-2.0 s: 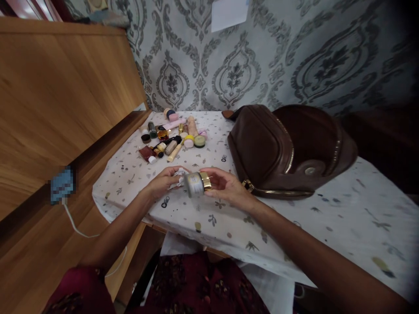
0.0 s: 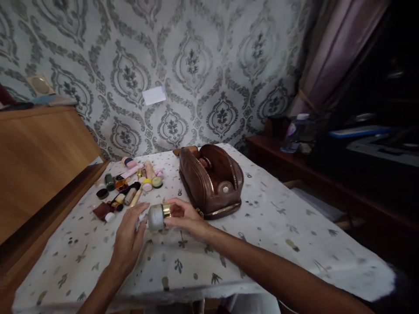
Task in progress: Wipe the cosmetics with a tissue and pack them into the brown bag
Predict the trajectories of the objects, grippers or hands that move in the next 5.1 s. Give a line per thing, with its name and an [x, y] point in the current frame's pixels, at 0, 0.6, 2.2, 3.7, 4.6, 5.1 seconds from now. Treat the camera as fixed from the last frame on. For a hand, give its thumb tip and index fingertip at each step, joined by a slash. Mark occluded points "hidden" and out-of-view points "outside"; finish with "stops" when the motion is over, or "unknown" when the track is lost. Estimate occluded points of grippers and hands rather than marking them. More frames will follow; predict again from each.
white tissue: [141, 220] [141, 238] [139, 218] [137, 216] [119, 187] hidden
left hand: [144, 217]/[149, 207] [147, 212]/[150, 228] [151, 213]/[146, 217] [149, 212]/[144, 220] [125, 188]/[127, 188] [124, 174]/[123, 172]

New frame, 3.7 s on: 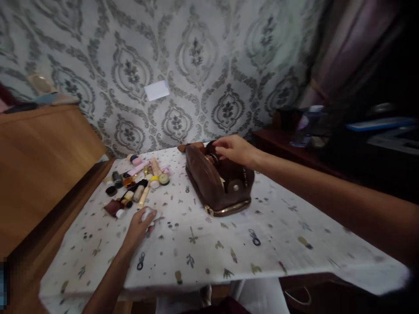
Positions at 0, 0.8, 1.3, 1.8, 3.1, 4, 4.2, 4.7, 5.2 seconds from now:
white tissue: [148, 215] [127, 186] hidden hidden hidden [156, 211] [159, 214] [154, 217] [150, 217]
square gold compact with black oval: [126, 176] hidden hidden hidden [174, 216] [167, 213] stops
left hand: [160, 211]/[154, 219] [133, 187]/[135, 186] [131, 172]/[129, 170] unknown
right hand: [215, 149]/[211, 148] [162, 210]/[157, 211] [162, 211]/[158, 213] [161, 210]/[157, 213] [169, 222]/[170, 220] [170, 218]/[166, 204] [170, 215]/[168, 202] [171, 208]/[173, 201] [170, 214]/[168, 199]

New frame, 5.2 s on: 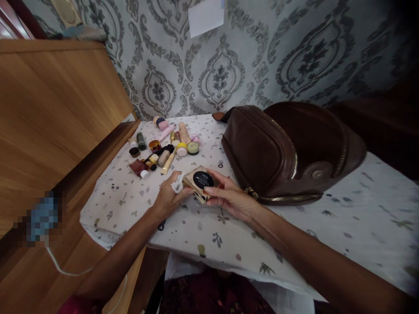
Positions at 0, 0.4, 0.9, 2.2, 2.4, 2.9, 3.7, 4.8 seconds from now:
white tissue: [177, 184] [180, 180] [185, 180] [180, 180] [184, 179] [184, 188] [185, 176] [186, 174]
left hand: [193, 188]/[186, 182] [193, 187]/[186, 168] [201, 196]/[185, 162] [194, 194]/[185, 165] [201, 202]/[187, 162] [191, 187]/[194, 174] [184, 182]/[186, 162] [188, 174]/[190, 168]
right hand: [204, 187]/[200, 169] [208, 175]/[205, 176] [210, 173]/[204, 171] [204, 183]/[200, 171] [204, 184]/[202, 169] [208, 176]/[211, 176] [206, 178]/[208, 173] [204, 175]/[201, 169]

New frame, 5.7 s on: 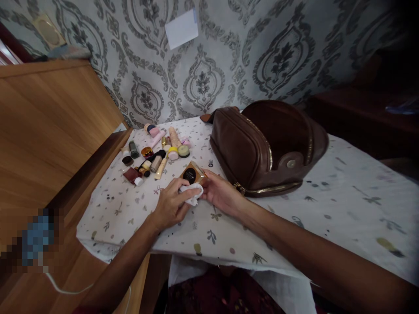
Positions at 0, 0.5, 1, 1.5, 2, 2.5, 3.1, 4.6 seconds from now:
white tissue: [192, 193] [185, 184] [176, 180] [185, 183] [173, 181] [171, 183] [178, 185] [182, 176]
left hand: [190, 198]/[201, 191] [180, 191]/[190, 182] [178, 182]/[182, 173] [181, 190]/[189, 178] [173, 177]/[177, 173] [171, 177]/[176, 173] [178, 187]/[185, 181] [177, 180]/[186, 168]
right hand: [200, 170]/[196, 173] [207, 167]/[198, 172] [206, 168]/[195, 172] [207, 168]/[197, 171] [206, 168]/[197, 169] [194, 186]/[191, 170] [196, 194]/[194, 163] [193, 196]/[196, 156]

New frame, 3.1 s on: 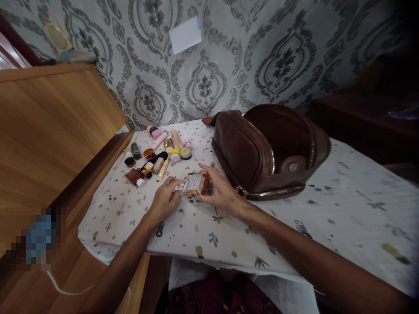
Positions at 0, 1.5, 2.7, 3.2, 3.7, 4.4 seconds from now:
white tissue: [180, 187] [184, 178] [193, 194] [180, 196] [177, 188] [183, 180]
left hand: [180, 189]/[187, 183] [179, 182]/[188, 171] [183, 201]/[204, 194] [171, 204]/[190, 193] [171, 193]/[185, 181] [178, 183]/[190, 172]
right hand: [197, 196]/[196, 165] [195, 198]/[198, 159] [194, 198]/[200, 157] [193, 198]/[197, 160] stops

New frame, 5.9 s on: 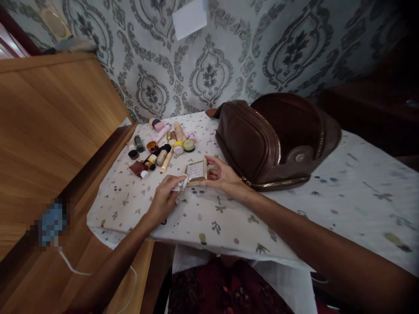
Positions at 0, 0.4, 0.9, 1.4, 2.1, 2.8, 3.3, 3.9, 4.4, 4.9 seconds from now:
white tissue: [181, 184] [175, 183] [183, 179] [180, 179] [188, 179] [195, 187] [182, 184] [170, 176] [198, 187] [191, 171]
square gold compact with black oval: [196, 172] [193, 176] [197, 170] [197, 173] [202, 180] [202, 182] [195, 176] [190, 175] [206, 181] [198, 179]
left hand: [177, 189]/[188, 178] [178, 177]/[179, 169] [183, 174]/[185, 165] [183, 177]/[187, 167] [181, 186]/[191, 171] [188, 184]/[195, 177] [186, 182]/[188, 173] [178, 175]/[178, 161] [194, 189]/[210, 167] [186, 177]/[196, 162]
right hand: [200, 184]/[201, 156] [201, 184]/[198, 163] [203, 172]/[206, 157] [204, 177]/[201, 166] [200, 181]/[201, 176] [199, 184]/[196, 178] [204, 181]/[201, 168] [198, 182]/[199, 179] [202, 183]/[203, 183] [198, 179]/[199, 176]

